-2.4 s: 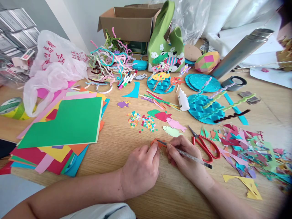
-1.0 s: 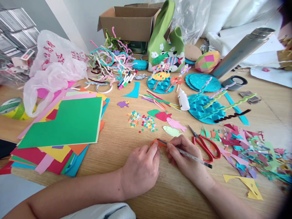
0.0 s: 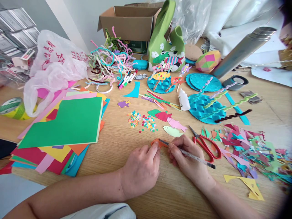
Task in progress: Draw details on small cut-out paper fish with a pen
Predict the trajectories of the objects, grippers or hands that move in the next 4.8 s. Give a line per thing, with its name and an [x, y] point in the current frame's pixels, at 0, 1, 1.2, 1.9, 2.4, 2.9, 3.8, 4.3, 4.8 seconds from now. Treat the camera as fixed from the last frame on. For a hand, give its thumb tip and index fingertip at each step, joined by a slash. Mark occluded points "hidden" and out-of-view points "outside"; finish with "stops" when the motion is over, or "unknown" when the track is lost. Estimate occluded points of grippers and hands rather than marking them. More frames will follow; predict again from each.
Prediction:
clear pen with black ends: [187, 154] [188, 154] [188, 154] [185, 154] [185, 154] [186, 154] [188, 154] [189, 154] [200, 157]
right hand: [169, 143]/[174, 150] [170, 143]/[176, 150] [171, 144]/[176, 151] [167, 144]/[172, 151] [167, 143]/[172, 150] [168, 143]/[173, 151] [170, 143]/[175, 150] [170, 143]/[176, 150] [182, 141]/[186, 149]

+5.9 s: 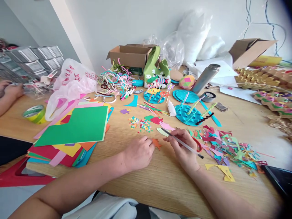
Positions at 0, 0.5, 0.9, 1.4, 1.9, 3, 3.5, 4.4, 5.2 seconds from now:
clear pen with black ends: [182, 143] [175, 143] [178, 140] [172, 140] [177, 140] [170, 140] stops
left hand: [151, 151]/[152, 150] [144, 147]/[152, 145] [143, 147]/[152, 145] [143, 144]/[153, 140] [144, 145]/[154, 142] [148, 143]/[156, 143] [148, 143]/[155, 143] [148, 144]/[155, 144] [148, 144]/[155, 146]
right hand: [169, 136]/[172, 136] [160, 142]/[165, 144] [164, 137]/[168, 140] [159, 140]/[166, 143] [162, 138]/[170, 143] [158, 140]/[164, 144] stops

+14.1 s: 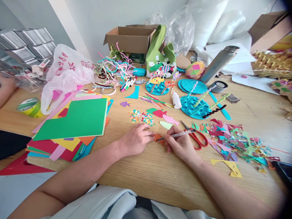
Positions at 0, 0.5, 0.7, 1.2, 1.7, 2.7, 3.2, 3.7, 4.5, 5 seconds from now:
clear pen with black ends: [176, 136] [188, 135] [186, 138] [174, 135] [174, 135] [175, 134] [187, 134] [174, 138] [166, 136] [171, 136]
left hand: [149, 138]/[157, 140] [148, 139]/[156, 140] [148, 140]/[156, 140] [149, 139]/[156, 140] [150, 139]/[155, 141] [149, 139]/[156, 141] [146, 138]/[157, 140] [144, 135]/[155, 137] [147, 138]/[154, 141] [143, 133]/[153, 130]
right hand: [161, 135]/[169, 139] [174, 129]/[178, 135] [169, 133]/[174, 138] [161, 137]/[168, 138] [162, 137]/[167, 137] [163, 137]/[167, 138] [173, 128]/[176, 133] [163, 135]/[159, 134] [164, 135]/[158, 132] [165, 133]/[161, 131]

